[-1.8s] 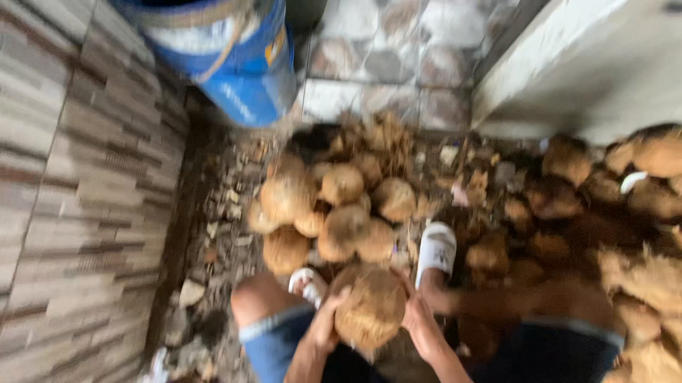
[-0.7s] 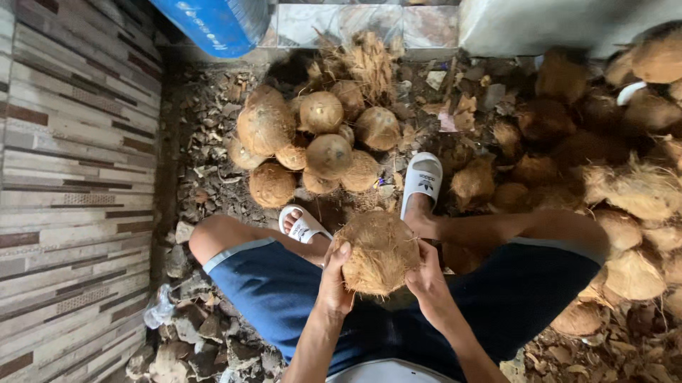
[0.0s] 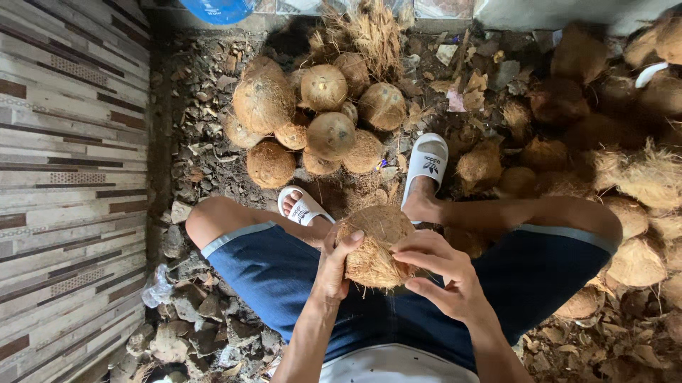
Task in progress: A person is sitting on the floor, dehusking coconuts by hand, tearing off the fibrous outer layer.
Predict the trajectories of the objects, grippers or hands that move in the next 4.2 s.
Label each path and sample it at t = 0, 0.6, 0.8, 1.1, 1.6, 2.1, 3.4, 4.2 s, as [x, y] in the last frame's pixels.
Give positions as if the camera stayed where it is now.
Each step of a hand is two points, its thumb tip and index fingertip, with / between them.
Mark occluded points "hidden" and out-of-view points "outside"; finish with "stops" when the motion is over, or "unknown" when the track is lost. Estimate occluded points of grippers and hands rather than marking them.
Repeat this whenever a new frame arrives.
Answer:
brown fibrous coconut: [376, 247] [375, 245] [384, 251] [383, 253] [382, 259] [383, 258] [382, 264] [383, 256]
left hand: [359, 242]/[348, 223] [363, 237]/[351, 219] [373, 237]/[355, 219] [369, 243]/[360, 224] [371, 248]/[363, 230] [379, 232]/[362, 220] [376, 241]/[367, 229] [375, 229]/[362, 224]
right hand: [407, 286]/[394, 262] [405, 266]/[395, 262] [413, 265]/[401, 263] [408, 294]/[400, 280] [404, 297]/[406, 291] [408, 289]/[392, 269] [393, 293]/[402, 288] [398, 280]/[401, 272]

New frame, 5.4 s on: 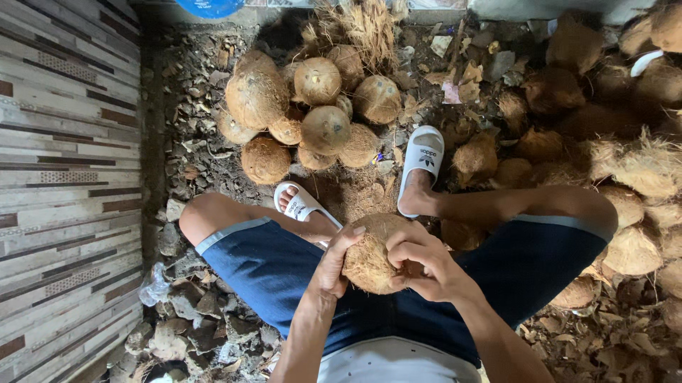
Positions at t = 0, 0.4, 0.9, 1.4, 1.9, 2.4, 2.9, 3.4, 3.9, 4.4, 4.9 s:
brown fibrous coconut: [377, 253] [377, 252] [379, 255] [381, 252] [376, 237] [376, 243] [375, 242] [365, 237] [371, 247] [367, 249] [351, 238]
tuft of coconut husk fiber: hidden hidden hidden hidden hidden hidden [402, 240] [395, 239] [447, 205] [471, 189] [424, 200]
left hand: [368, 227]/[361, 219] [363, 229]/[362, 218] [366, 231]/[365, 226] [369, 227]/[368, 228] [352, 234]/[344, 217] [342, 236]/[363, 217] [349, 238]/[356, 219] [347, 228]/[333, 213] [349, 236]/[337, 215] [346, 242]/[338, 210] [321, 241]/[334, 204]
right hand: [385, 289]/[397, 278] [392, 283]/[397, 275] [386, 279]/[394, 273] [394, 257]/[397, 259] [409, 244]/[396, 249] [402, 251]/[393, 257] [418, 227]/[405, 238] [393, 249]/[385, 229] [452, 213]/[435, 222] [480, 194]/[461, 193] [422, 210]/[416, 187]

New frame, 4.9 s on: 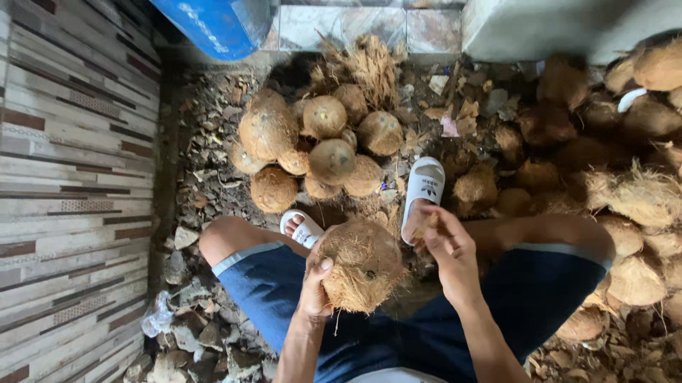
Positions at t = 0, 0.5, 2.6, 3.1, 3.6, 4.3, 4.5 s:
brown fibrous coconut: [359, 266] [336, 227] hidden hidden [349, 227] [393, 247] [393, 250]
tuft of coconut husk fiber: [428, 229] [388, 205] hidden hidden hidden hidden hidden
left hand: [330, 268]/[342, 232] [310, 229]/[321, 199] unknown
right hand: [427, 239]/[421, 216] [387, 212]/[380, 197] [332, 108]/[364, 80] [356, 99]/[371, 80] [393, 228]/[377, 208] [414, 270]/[421, 260] [410, 285]/[407, 257]

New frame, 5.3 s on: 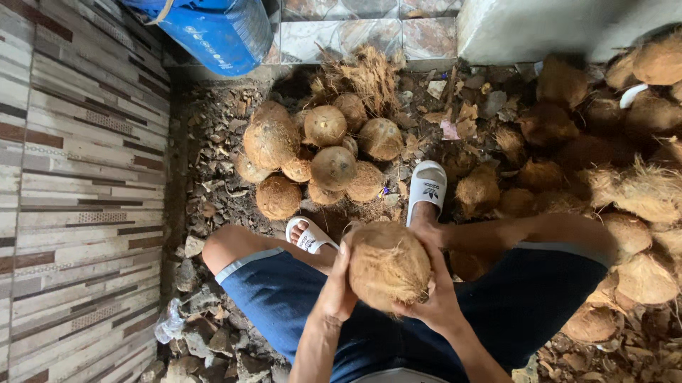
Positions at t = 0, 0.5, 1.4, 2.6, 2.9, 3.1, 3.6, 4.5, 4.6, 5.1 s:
left hand: [345, 252]/[370, 232] [357, 260]/[368, 236] [368, 262]/[371, 242] [366, 262]/[373, 241] [368, 261]/[371, 242] [367, 261]/[371, 241] [367, 261]/[372, 241] [369, 260]/[369, 244] [366, 260]/[367, 243] [355, 257]/[364, 239]
right hand: [392, 307]/[414, 240] [401, 304]/[421, 251] [401, 290]/[398, 283] [397, 286]/[399, 283] [402, 282]/[404, 282] [398, 288]/[397, 280] [403, 277]/[401, 278] [416, 265]/[404, 271] [411, 266]/[399, 270] [399, 286]/[386, 276]

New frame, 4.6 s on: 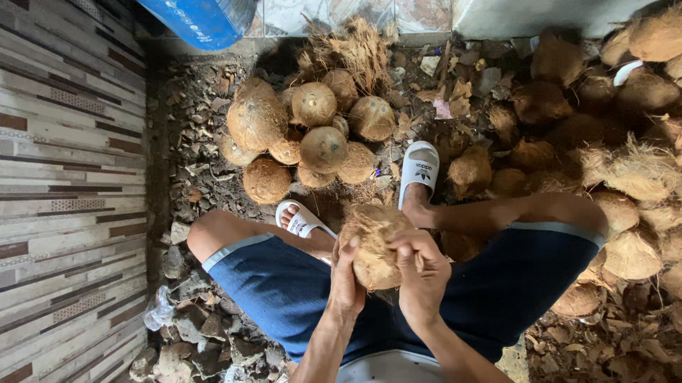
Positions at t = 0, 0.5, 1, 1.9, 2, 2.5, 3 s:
left hand: [358, 247]/[359, 229] [347, 244]/[356, 224] [350, 250]/[356, 226] [350, 251]/[358, 226] [353, 251]/[359, 227] [343, 248]/[354, 225] [356, 253]/[367, 232]
right hand: [405, 253]/[393, 256] [394, 274]/[379, 264] [406, 257]/[391, 268] [400, 257]/[387, 267] [408, 257]/[392, 264] [383, 284]/[376, 255] [410, 255]/[388, 262]

